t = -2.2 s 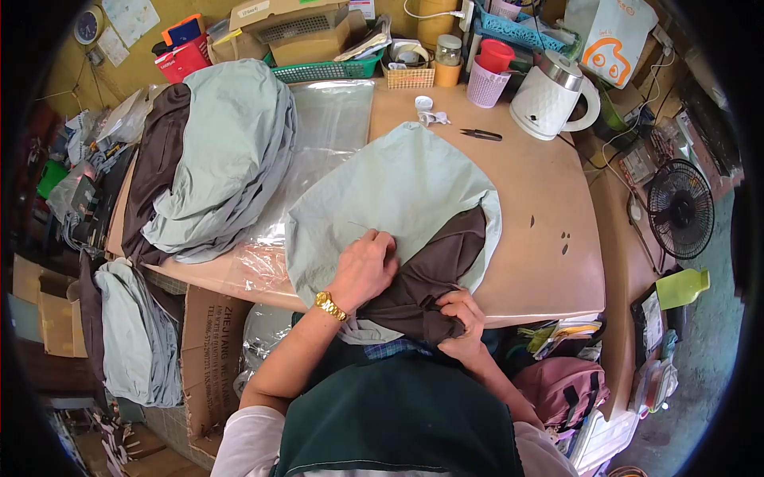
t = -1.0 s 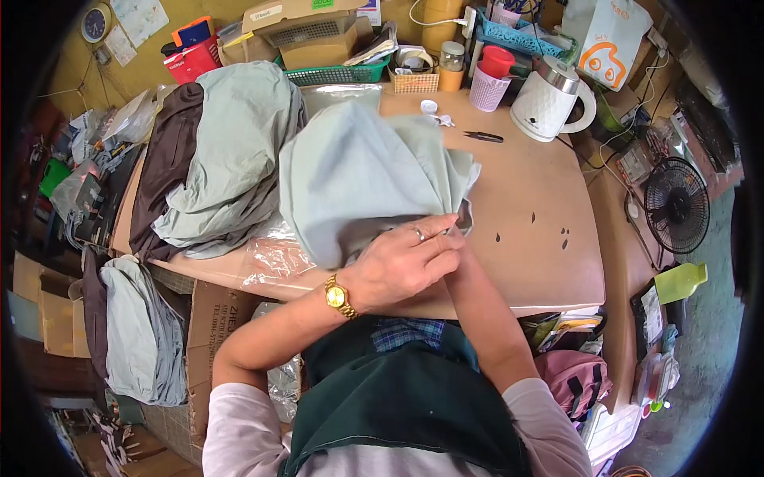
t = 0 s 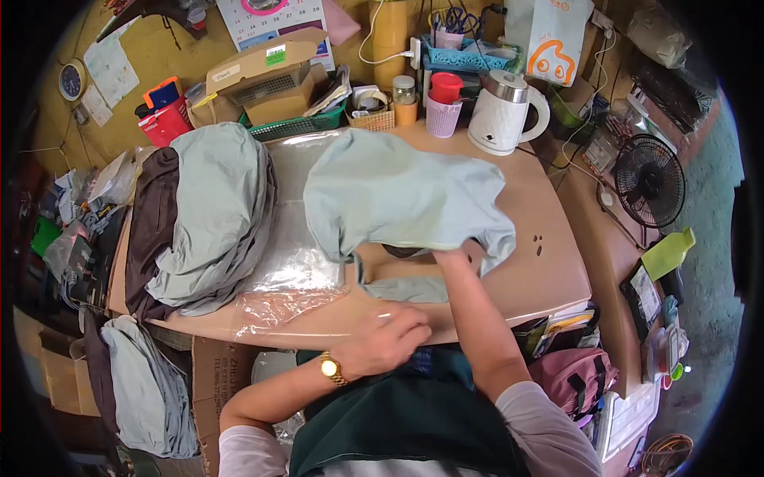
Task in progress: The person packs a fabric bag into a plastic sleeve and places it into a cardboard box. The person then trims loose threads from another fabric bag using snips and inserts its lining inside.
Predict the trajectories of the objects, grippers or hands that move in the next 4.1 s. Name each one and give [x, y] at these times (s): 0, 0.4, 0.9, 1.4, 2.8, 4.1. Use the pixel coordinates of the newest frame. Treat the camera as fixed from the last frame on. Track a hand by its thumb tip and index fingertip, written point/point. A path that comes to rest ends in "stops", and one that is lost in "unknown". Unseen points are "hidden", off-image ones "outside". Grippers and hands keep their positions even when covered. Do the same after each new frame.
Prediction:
pale green fabric bag with brown lining: [406, 203] [372, 220] [408, 258] [396, 256] [405, 254] [418, 243]
left hand: [415, 339]/[430, 327] [367, 273]/[340, 242] [394, 338]/[391, 304] [293, 204]/[294, 210] [416, 292]/[419, 273] [374, 335]/[366, 329]
right hand: [405, 201]/[421, 165] [428, 242]/[428, 195] [445, 262]/[449, 232] [429, 291]/[423, 268] [417, 335]/[412, 301] [389, 335]/[385, 328]

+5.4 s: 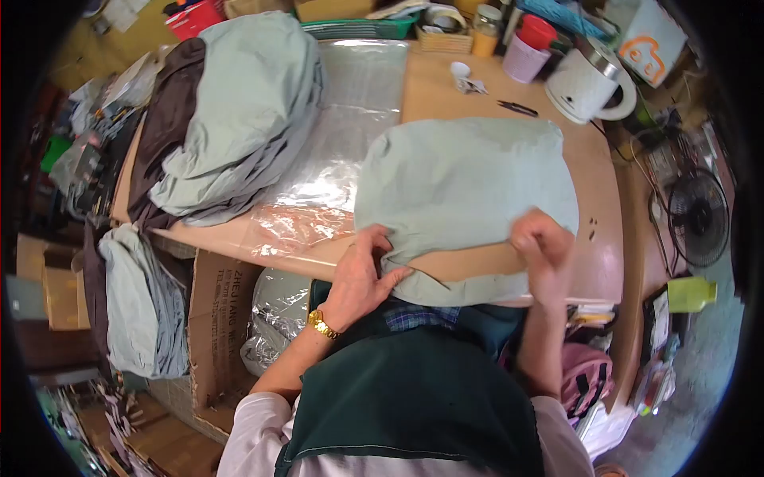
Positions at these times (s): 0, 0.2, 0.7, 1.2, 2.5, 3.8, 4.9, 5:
pale green fabric bag with brown lining: [466, 193] [473, 189] [487, 193] [477, 190] [470, 188] stops
left hand: [406, 273]/[382, 229] [385, 255]/[375, 230] [486, 293]/[485, 263] [465, 265]/[464, 261] [438, 272]/[416, 266] [466, 275]/[460, 258] [510, 274]/[498, 251] [509, 275]/[498, 246]
right hand: [518, 234]/[520, 243] [567, 319]/[566, 327] [522, 300]/[536, 285] [573, 252]/[566, 253] [546, 249]/[536, 237] [545, 239]/[540, 222] [529, 250]/[528, 232] [523, 252]/[524, 236]

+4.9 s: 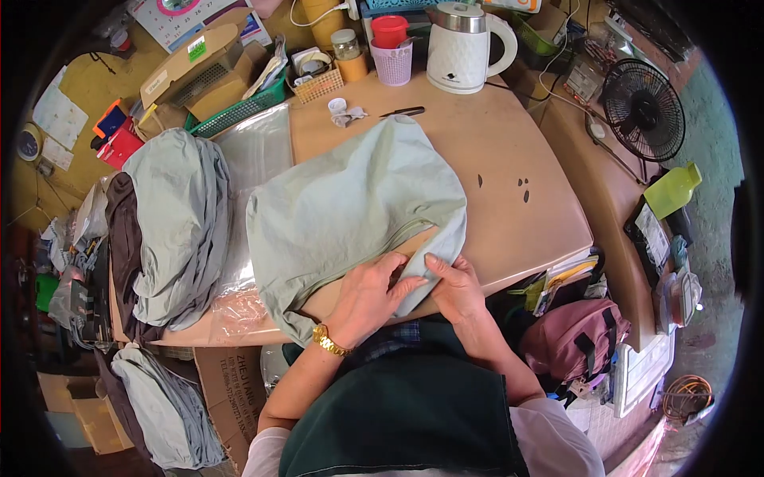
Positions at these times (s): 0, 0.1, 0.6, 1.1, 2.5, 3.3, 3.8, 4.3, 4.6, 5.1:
pale green fabric bag with brown lining: [356, 212] [355, 216] [356, 217] [367, 222] [358, 183] [359, 184] [360, 183] [358, 225] [354, 263] [373, 260]
left hand: [423, 284]/[404, 267] [420, 285]/[399, 263] [392, 271]/[378, 276] [326, 303]/[316, 306] [331, 258]/[343, 246] [360, 271]/[364, 273] [340, 262]/[351, 255] [277, 297]/[284, 286] [262, 233]/[244, 214] [276, 201]/[281, 205]
right hand: [437, 251]/[435, 233] [438, 254]/[437, 237] [459, 259]/[478, 267] [465, 200]/[485, 216] [367, 265]/[374, 242] [368, 233]/[374, 233] [376, 242]/[385, 243] [485, 287]/[483, 262] [455, 196]/[456, 176] [469, 181]/[474, 192]

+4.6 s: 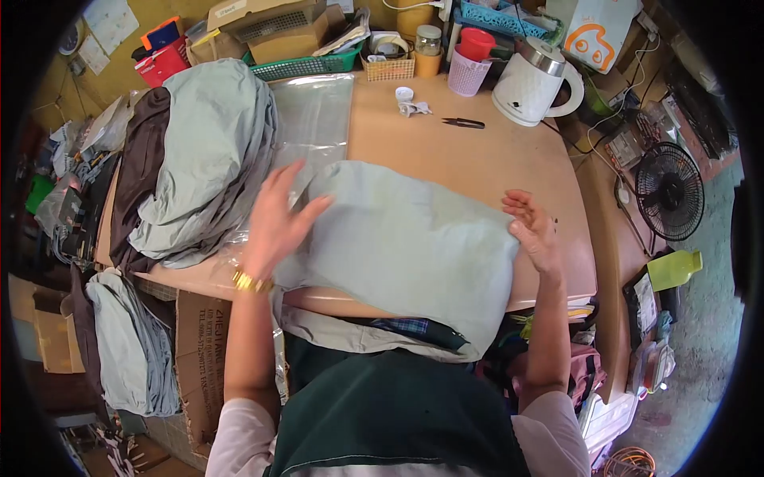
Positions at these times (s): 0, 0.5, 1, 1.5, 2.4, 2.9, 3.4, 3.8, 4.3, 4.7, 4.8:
pale green fabric bag with brown lining: [403, 248] [415, 250] [402, 250] [420, 191] [427, 216] [423, 214] [420, 217] [429, 213] [429, 213] [443, 224] [441, 224]
left hand: [318, 191]/[303, 165] [335, 164]/[337, 170] [331, 170]/[331, 177] [308, 106]/[310, 108] [331, 268]/[334, 250] [329, 225]/[326, 202] [501, 244]/[495, 242] [505, 246]/[496, 241] [514, 251]/[507, 244] [393, 257]/[380, 240] [360, 261]/[349, 248]
right hand: [508, 214]/[511, 197] [520, 205]/[519, 216] [512, 213]/[512, 217] [566, 148]/[563, 151] [523, 252]/[528, 240] [517, 220]/[507, 229] [508, 228]/[501, 240] [519, 235]/[514, 233] [482, 264]/[521, 229] [537, 240]/[542, 239] [542, 237]/[543, 238]

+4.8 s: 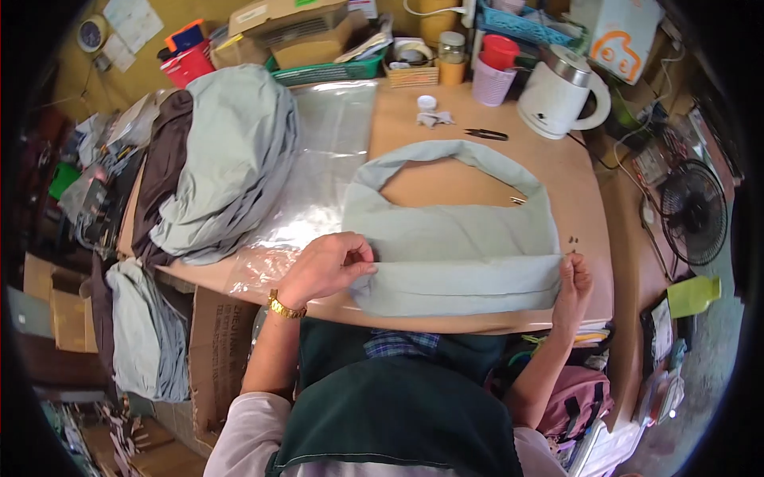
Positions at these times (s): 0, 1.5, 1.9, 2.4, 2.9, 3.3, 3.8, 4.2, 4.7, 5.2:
pale green fabric bag with brown lining: [454, 241] [447, 240] [434, 238] [424, 247] [421, 248] [445, 252] [446, 248] [441, 248] [446, 254] [458, 246]
left hand: [370, 274]/[359, 260] [358, 224]/[359, 238] [343, 304]/[339, 303] [369, 289]/[373, 291] [339, 253]/[325, 250] [339, 220]/[340, 235] [331, 236]/[307, 220] [340, 287]/[315, 262] [357, 241]/[348, 231] [380, 221]/[368, 226]
right hand: [558, 259]/[560, 260] [564, 260]/[558, 265] [488, 242]/[499, 228] [351, 223]/[366, 227] [417, 225]/[416, 229] [553, 242]/[558, 262] [563, 254]/[562, 265] [525, 287]/[530, 303] [536, 254]/[552, 238] [542, 260]/[543, 257]

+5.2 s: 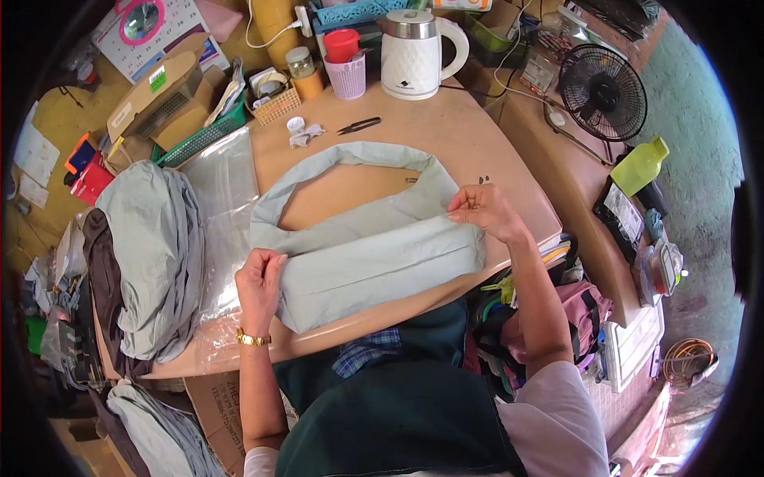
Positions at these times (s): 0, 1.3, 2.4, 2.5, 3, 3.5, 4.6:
pale green fabric bag with brown lining: [364, 241] [362, 253] [349, 256] [345, 252] [352, 244] [349, 241] [353, 253]
left hand: [283, 253]/[277, 262] [284, 307]/[273, 285] [308, 347]/[295, 315] [286, 307]/[254, 269] [274, 314]/[274, 313] [354, 296]/[332, 243] [386, 276]/[363, 237]
right hand: [451, 214]/[452, 211] [460, 245]/[460, 226] [472, 252]/[485, 236] [437, 242]/[449, 216] [466, 255]/[461, 260] [402, 248]/[404, 204] [361, 214]/[365, 211]

